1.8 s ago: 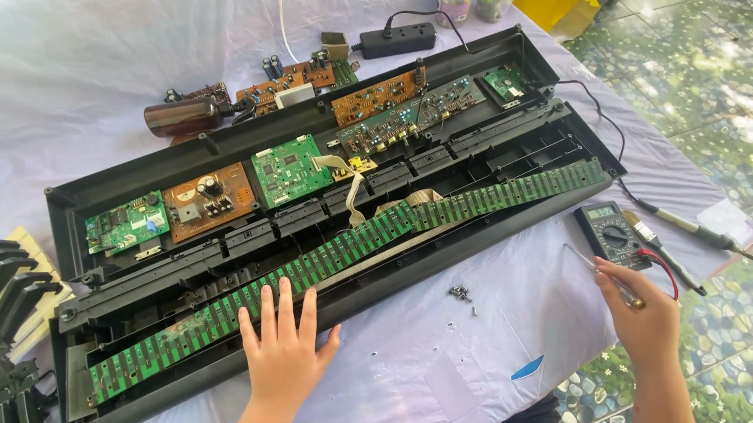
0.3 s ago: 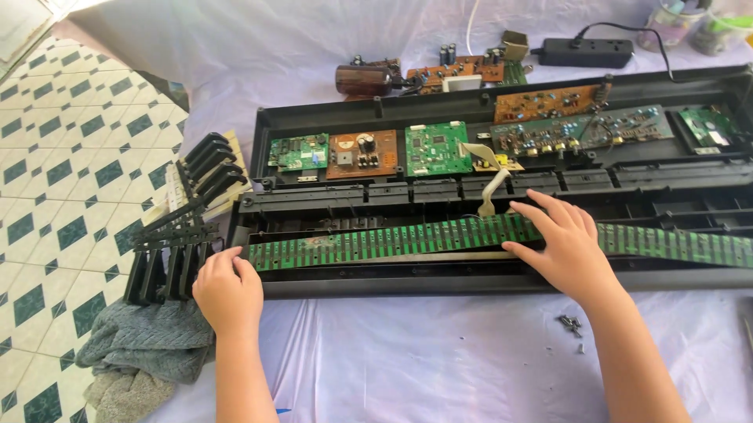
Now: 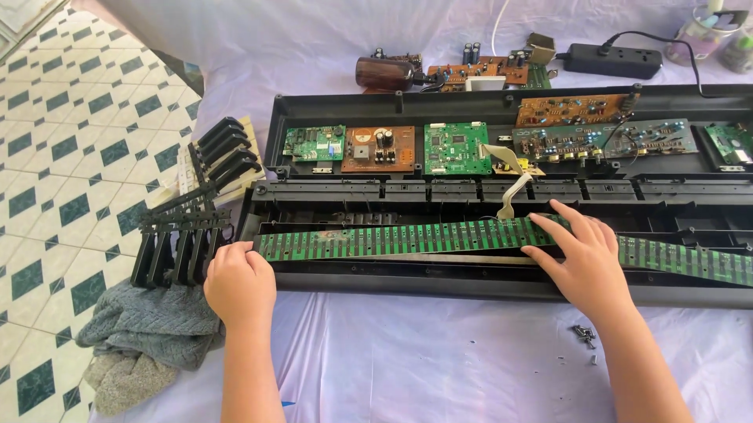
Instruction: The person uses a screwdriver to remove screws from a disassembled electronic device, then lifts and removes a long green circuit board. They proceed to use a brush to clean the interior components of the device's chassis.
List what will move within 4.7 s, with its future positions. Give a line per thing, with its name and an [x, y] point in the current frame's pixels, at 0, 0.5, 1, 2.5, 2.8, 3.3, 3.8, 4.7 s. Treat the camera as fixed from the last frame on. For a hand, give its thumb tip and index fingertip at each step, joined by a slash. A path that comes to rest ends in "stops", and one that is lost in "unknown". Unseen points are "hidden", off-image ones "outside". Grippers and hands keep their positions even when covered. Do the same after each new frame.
shorter green circuit board strip: [671, 258] [671, 258] [664, 252] [698, 251] [695, 240] [689, 232] [683, 228] [677, 228]
left hand: [243, 261]/[252, 248] [234, 254]/[247, 235] [250, 243]/[251, 227] [277, 242]/[282, 226] [308, 237]/[308, 215] [503, 241]/[509, 212] [503, 247]/[507, 213] [494, 245]/[507, 219]
right hand: [530, 250]/[533, 217] [530, 251]/[533, 219] [534, 251]/[534, 226] [598, 255]/[597, 225] [607, 252]/[599, 223] [616, 240]/[592, 226] [615, 234]/[595, 223] [559, 250]/[560, 236]

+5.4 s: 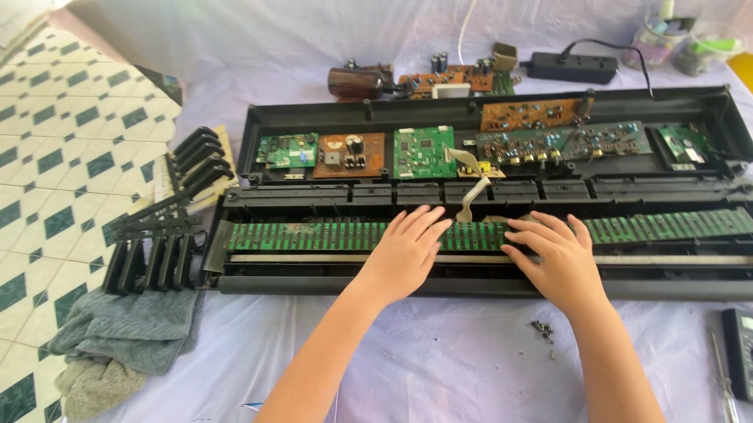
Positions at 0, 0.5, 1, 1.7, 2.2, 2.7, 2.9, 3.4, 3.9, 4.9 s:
shorter green circuit board strip: [633, 228] [634, 231] [646, 233] [645, 235] [648, 241] [648, 238] [646, 238] [647, 237] [642, 237] [646, 228]
left hand: [432, 247]/[446, 221] [328, 262]/[312, 238] [324, 265]/[310, 236] stops
right hand: [509, 248]/[511, 241] [509, 252]/[511, 246] [553, 256]/[555, 220] [556, 254]/[557, 242] [559, 255]/[557, 243] [564, 253]/[555, 245] [565, 253]/[554, 245] [597, 235]/[590, 220] [673, 246]/[692, 220] [623, 277]/[606, 266]

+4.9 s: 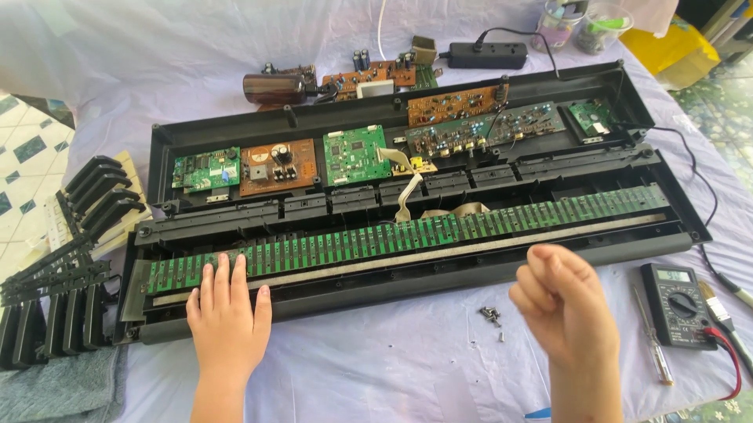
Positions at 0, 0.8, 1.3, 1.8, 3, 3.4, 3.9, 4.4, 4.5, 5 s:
right hand: [552, 257]/[535, 250] [490, 308]/[483, 318] [490, 301]/[481, 294] [647, 213]/[645, 198] [569, 208]/[575, 194] [477, 246]/[468, 222] [465, 251]/[457, 227] stops

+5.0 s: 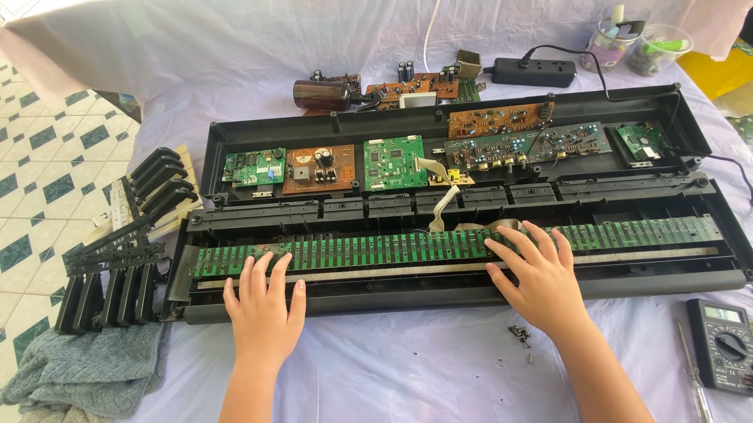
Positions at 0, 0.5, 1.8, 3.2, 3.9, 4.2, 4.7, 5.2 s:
long green circuit board: [341, 253] [344, 253] [344, 257] [344, 257] [344, 252] [345, 249] [344, 244] [337, 235]
left hand: [297, 285]/[287, 259] [297, 285]/[289, 260] [346, 318]/[315, 284] [335, 286]/[330, 277] [338, 267]/[336, 241] [337, 260]/[336, 239] [338, 248]/[339, 239] [337, 239]/[338, 233]
right hand: [492, 267]/[490, 244] [493, 268]/[490, 246] [562, 360]/[560, 350] [527, 368]/[529, 363] [530, 365]/[527, 358] [531, 365]/[527, 359] [531, 366]/[527, 358] [546, 329]/[533, 320]

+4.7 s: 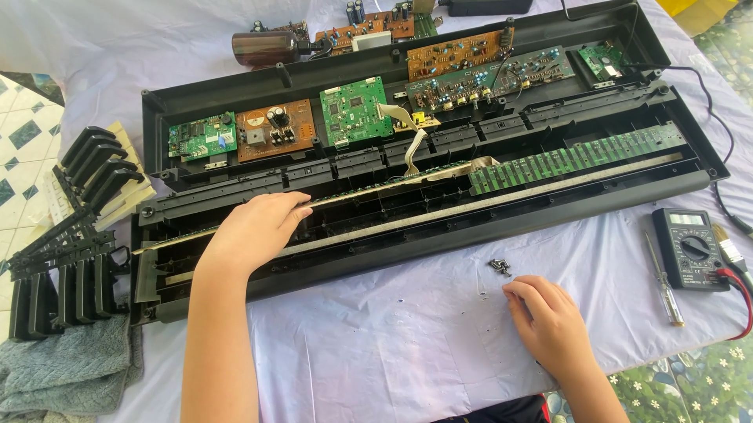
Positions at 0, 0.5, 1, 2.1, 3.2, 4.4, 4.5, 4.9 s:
long green circuit board: [312, 203] [303, 196] [296, 190] [298, 150] [302, 154] [293, 155] stops
shorter green circuit board strip: [578, 157] [578, 157] [578, 154] [543, 98] [536, 105] stops
black-handled brush: [735, 258] [735, 258] [735, 258] hidden hidden hidden [628, 216] [259, 222]
left hand: [304, 208]/[306, 200] [302, 198]/[304, 194] [294, 192]/[296, 195] [284, 140]/[289, 135] [305, 178]/[304, 146] [365, 305]/[375, 289] [367, 307]/[377, 298] [364, 307]/[366, 307]
right hand: [514, 297]/[509, 290] [525, 259]/[512, 252] [529, 182]/[509, 153] [497, 98]/[482, 99] [571, 219]/[567, 192] [674, 234]/[682, 216] [636, 215]/[639, 197] [304, 236]/[292, 233]

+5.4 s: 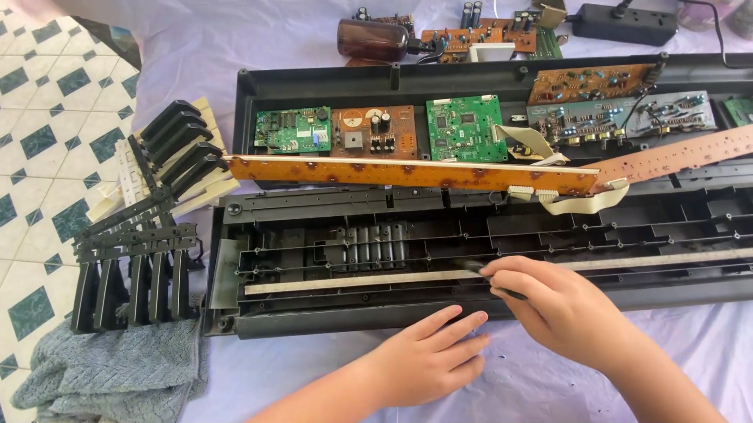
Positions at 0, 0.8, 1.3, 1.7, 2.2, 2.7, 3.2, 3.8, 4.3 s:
black-handled brush: [488, 277] [396, 278] [384, 274] [363, 265] [272, 293] [240, 300] [238, 300] [234, 301] [229, 327]
left hand: [478, 365]/[472, 364] [466, 362]/[468, 363] [465, 362]/[469, 364] [466, 364]/[469, 363] [465, 358]/[466, 363] [460, 357]/[465, 363] [456, 357]/[461, 367] [460, 360]/[467, 362] [461, 361]/[473, 357]
right hand: [505, 294]/[500, 286] [425, 283]/[405, 291] [420, 281]/[398, 281] [397, 278]/[381, 283] [310, 296]/[286, 305] [273, 301]/[254, 310] [248, 308]/[223, 323] [248, 307]/[231, 313] [240, 330]/[220, 329]

